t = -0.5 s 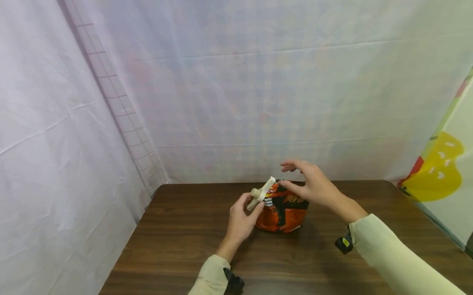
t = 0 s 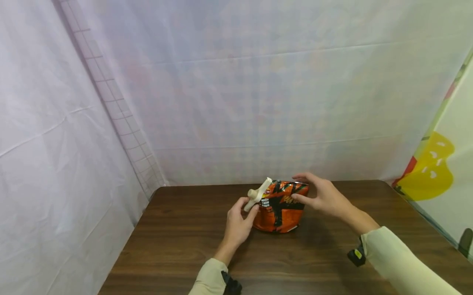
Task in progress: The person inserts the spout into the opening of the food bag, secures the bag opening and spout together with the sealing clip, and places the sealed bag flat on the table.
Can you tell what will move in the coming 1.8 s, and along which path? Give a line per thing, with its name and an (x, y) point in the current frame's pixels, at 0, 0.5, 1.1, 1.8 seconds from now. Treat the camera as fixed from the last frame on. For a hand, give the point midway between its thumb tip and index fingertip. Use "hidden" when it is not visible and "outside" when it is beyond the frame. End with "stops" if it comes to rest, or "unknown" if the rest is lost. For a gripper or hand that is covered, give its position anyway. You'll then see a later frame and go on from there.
right hand: (297, 186) (302, 197) (303, 200) (305, 206)

